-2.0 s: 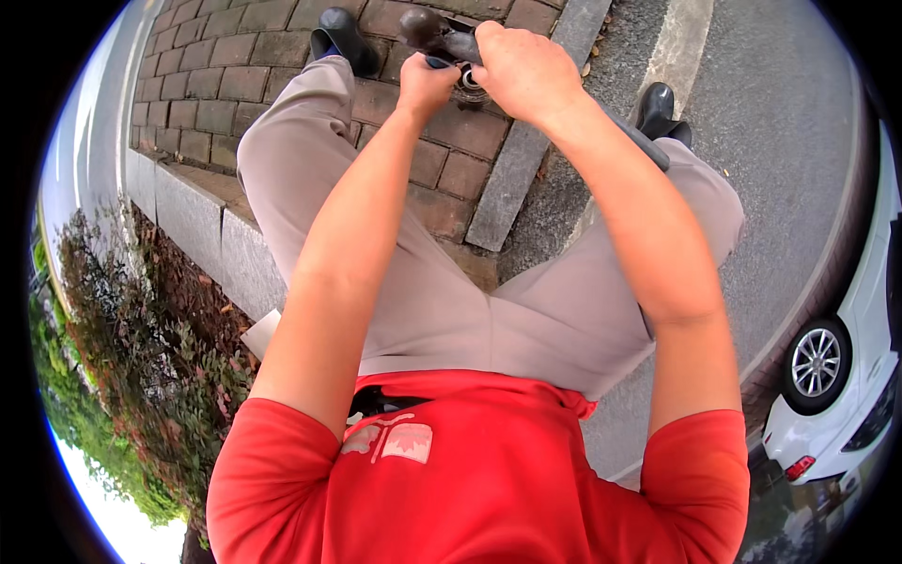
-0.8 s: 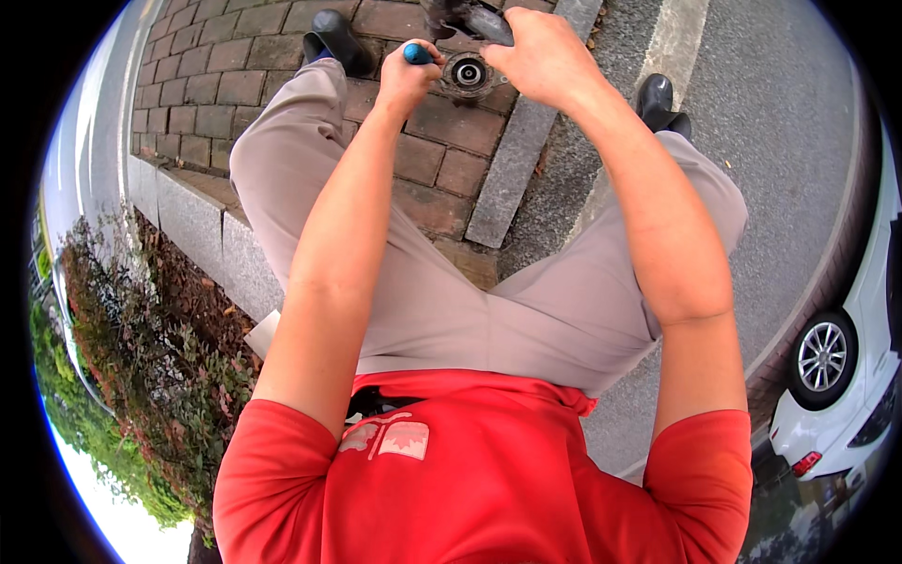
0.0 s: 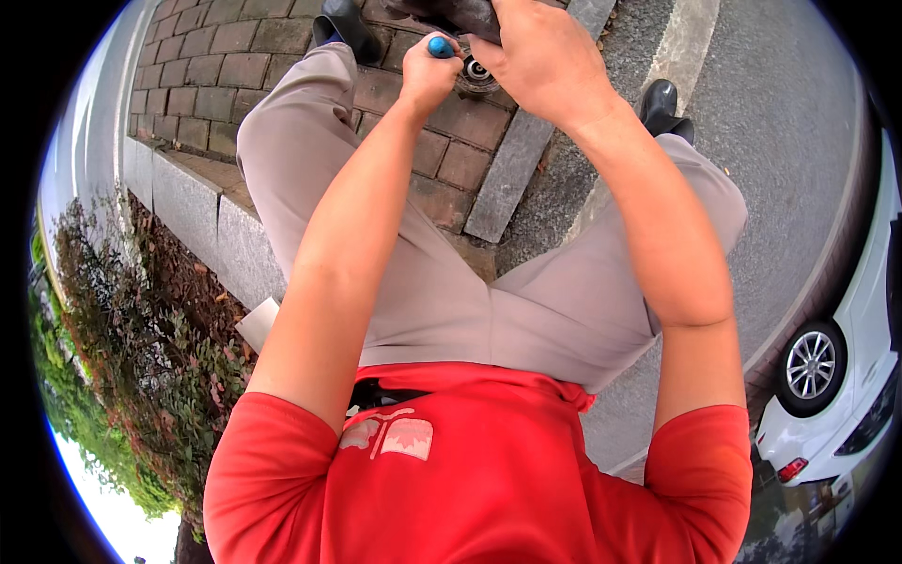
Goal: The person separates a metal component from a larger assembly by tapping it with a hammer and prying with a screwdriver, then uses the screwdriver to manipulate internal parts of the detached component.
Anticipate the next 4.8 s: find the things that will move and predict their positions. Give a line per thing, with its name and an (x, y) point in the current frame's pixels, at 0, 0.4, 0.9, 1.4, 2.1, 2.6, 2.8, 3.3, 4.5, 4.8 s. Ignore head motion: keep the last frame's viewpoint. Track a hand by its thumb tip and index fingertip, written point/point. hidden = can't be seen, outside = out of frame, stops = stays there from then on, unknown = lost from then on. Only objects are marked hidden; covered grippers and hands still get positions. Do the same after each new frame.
ball-peen hammer: (472, 16) (504, 17) (520, 9) (515, 14) (501, 21) (497, 23) (492, 26) (463, 44) (499, 31) (496, 32)
blue-handled screwdriver: (443, 48) (413, 53) (425, 50) (431, 49) (432, 51) (435, 52) (440, 52) hidden (423, 44) (428, 47)
left hand: (460, 64)/(459, 56) (442, 65)/(436, 52) (442, 64)/(445, 51) (446, 66)/(450, 53) (448, 67)/(450, 53) (449, 66)/(452, 56) (453, 67)/(456, 57) (459, 60)/(456, 50) (444, 60)/(439, 42) (446, 62)/(439, 50)
right hand: (473, 45)/(495, 21) (504, 43)/(529, 27) (526, 34)/(547, 26) (521, 38)/(539, 28) (506, 44)/(530, 35) (500, 50)/(527, 38) (497, 53)/(523, 37) (479, 67)/(498, 50) (509, 53)/(525, 41) (506, 55)/(523, 42)

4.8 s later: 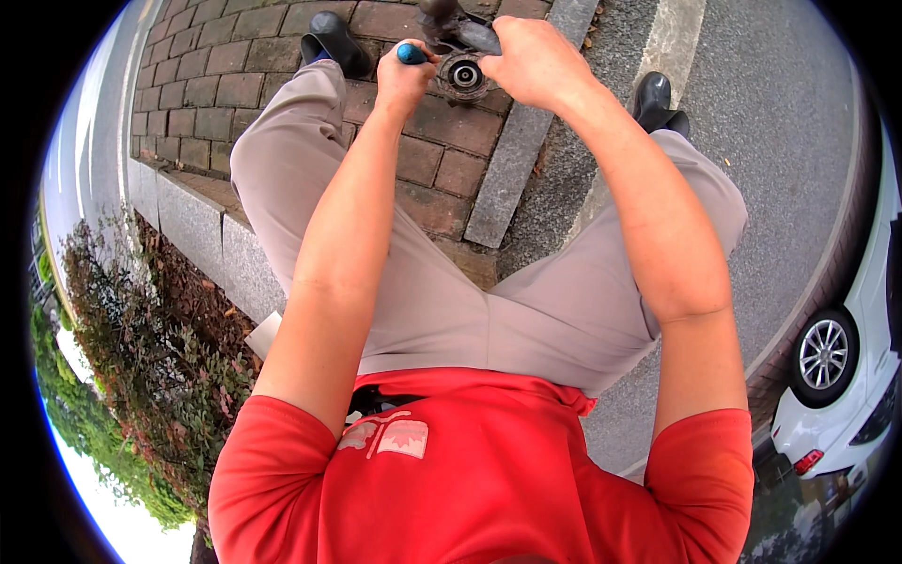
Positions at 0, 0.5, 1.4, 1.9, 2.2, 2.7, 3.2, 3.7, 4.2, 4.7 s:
ball-peen hammer: (478, 37) (476, 38) (465, 30) (444, 45) (444, 44) (505, 52) (498, 74) (505, 73) (498, 73) (497, 72)
blue-handled screwdriver: (416, 55) (418, 55) (428, 53) (413, 50) (405, 49) (391, 46) (383, 74) (427, 89) (401, 59) (412, 56)
left hand: (435, 68)/(427, 57) (436, 67)/(437, 57) (445, 68)/(446, 60) (441, 61)/(441, 54) (434, 67)/(438, 59) (415, 48)/(401, 38) (389, 64)/(380, 59) (438, 99)/(438, 81) (420, 67)/(411, 50) (433, 70)/(429, 54)
right hand: (489, 59)/(506, 45) (487, 60)/(504, 45) (476, 58)/(498, 40) (463, 65)/(481, 47) (462, 62)/(479, 44) (518, 74)/(528, 70) (526, 93)/(523, 89) stops

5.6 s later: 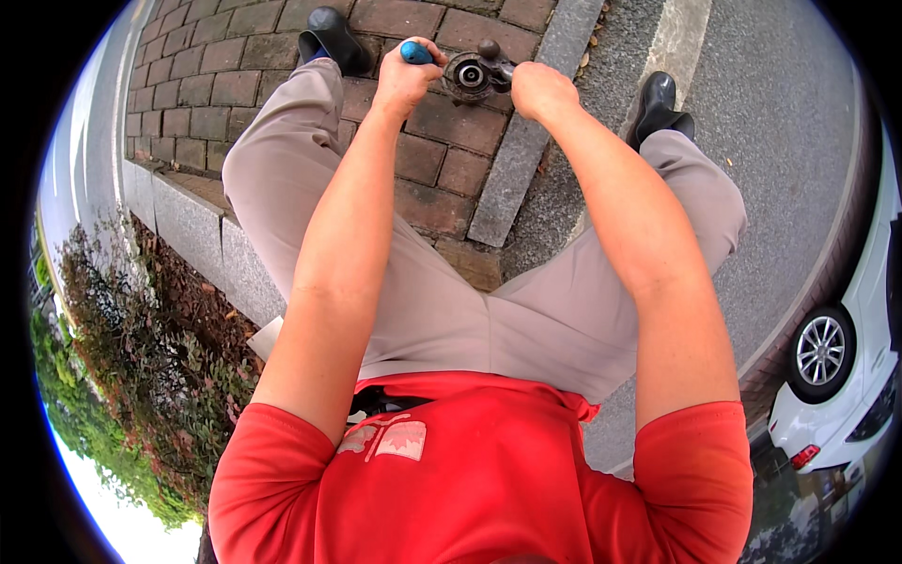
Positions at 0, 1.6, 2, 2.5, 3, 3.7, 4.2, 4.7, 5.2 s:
ball-peen hammer: (503, 72) (468, 30) (515, 47) (512, 93) (510, 85) (502, 55) (494, 46) (452, 43) (469, 28)
blue-handled screwdriver: (421, 55) (441, 49) (409, 43) (382, 67) (405, 46) (413, 43) (417, 43) stops
left hand: (441, 70)/(438, 54) (459, 60)/(460, 55) (433, 58)/(426, 43) (406, 61)/(391, 55) (430, 55)/(418, 40) (435, 54)/(427, 39) (437, 55)/(433, 42) (445, 53)/(444, 43) (442, 52)/(440, 45)
right hand: (532, 94)/(528, 89) (484, 64)/(503, 46) (529, 71)/(537, 64) (539, 113)/(535, 107) (532, 107)/(535, 102) (511, 81)/(525, 76) (497, 72)/(518, 62) (475, 61)/(491, 42) (483, 48)/(501, 27)

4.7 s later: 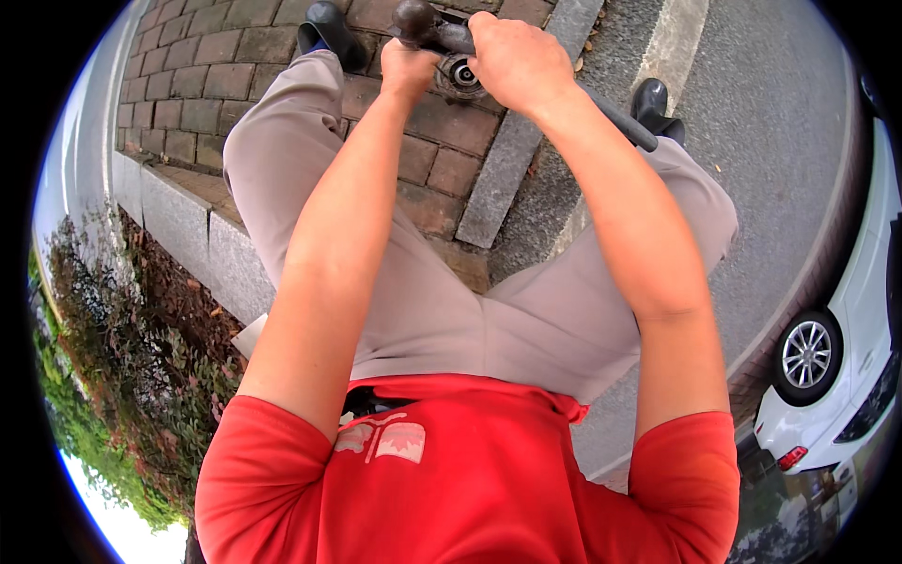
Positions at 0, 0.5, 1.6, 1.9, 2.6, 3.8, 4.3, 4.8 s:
ball-peen hammer: (452, 38) (472, 24) (442, 18) (442, 20) (511, 57) (511, 71) (522, 45) (574, 70)
blue-handled screwdriver: (416, 38) (417, 36) (415, 41) (424, 45) (388, 34) (398, 44) (422, 55) (500, 99)
left hand: (442, 50)/(441, 40) (439, 49)/(437, 42) (438, 50)/(435, 41) (442, 53)/(443, 47) (411, 42)/(399, 27) (419, 39)/(406, 29) (441, 58)/(432, 43) (511, 105)/(501, 89)
right hand: (474, 57)/(492, 39) (484, 44)/(504, 25) (468, 37)/(481, 31) (458, 41)/(481, 26) (536, 81)/(535, 76) (538, 97)/(534, 92) (527, 71)/(541, 66) (550, 87)/(574, 90)

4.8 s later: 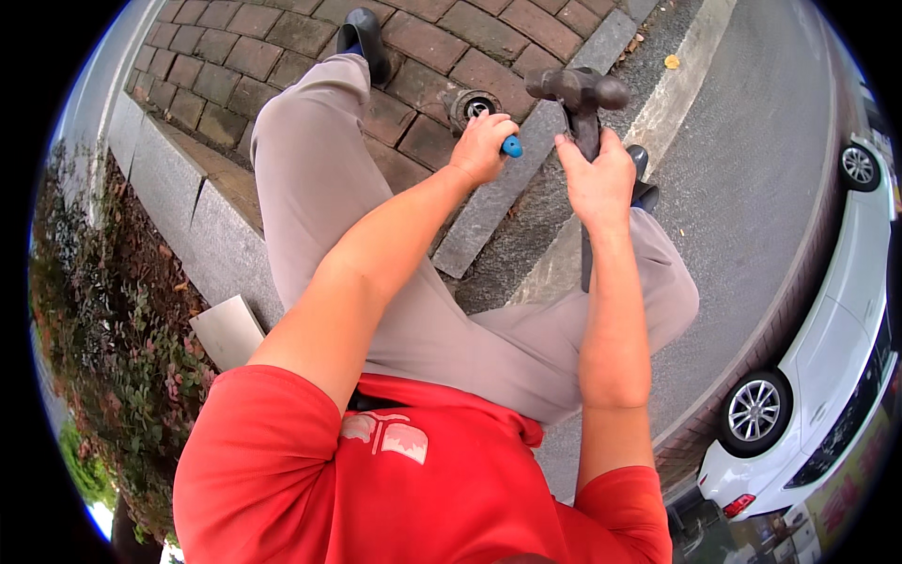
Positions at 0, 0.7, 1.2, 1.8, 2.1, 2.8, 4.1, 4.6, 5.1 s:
ball-peen hammer: (584, 127) (563, 202) (566, 200) (565, 200) (581, 195) (574, 197) (568, 191) stops
blue-handled screwdriver: (506, 141) (508, 127) (512, 123) (514, 117) (510, 116) (517, 132) (515, 125) stops
left hand: (514, 149)/(509, 132) (511, 130)/(512, 117) (516, 126)/(517, 114) (511, 121)/(516, 109) (509, 120)/(511, 108) (510, 135)/(520, 124) (508, 126)/(519, 116) stops
right hand: (561, 137)/(579, 144) (534, 206)/(544, 212) (537, 205)/(546, 212) (542, 202)/(549, 211) (562, 192)/(574, 197) (553, 200)/(563, 202) (545, 198)/(557, 194) (542, 197)/(558, 191) (546, 197)/(562, 189)

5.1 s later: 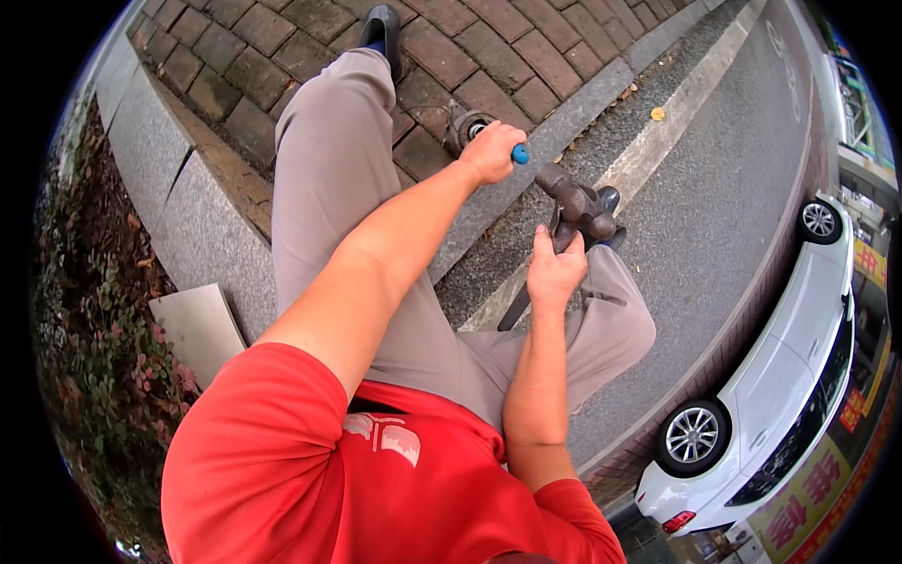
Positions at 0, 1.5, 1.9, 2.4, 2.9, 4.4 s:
ball-peen hammer: (567, 228) (541, 205) (498, 215) (487, 204) (473, 240) (473, 240)
blue-handled screwdriver: (517, 152) (450, 129) (491, 47) (467, 16) hidden (488, 219)
left hand: (508, 154)/(520, 146) (460, 104)/(459, 112) (510, 38)/(505, 33) (496, 20)/(484, 17) (508, 19)/(495, 14) (476, 222)/(479, 216)
right hand: (538, 229)/(552, 223) (526, 214)/(537, 225) (488, 225)/(492, 229) (479, 224)/(491, 217) (710, 216)/(702, 195) (489, 235)/(486, 221)

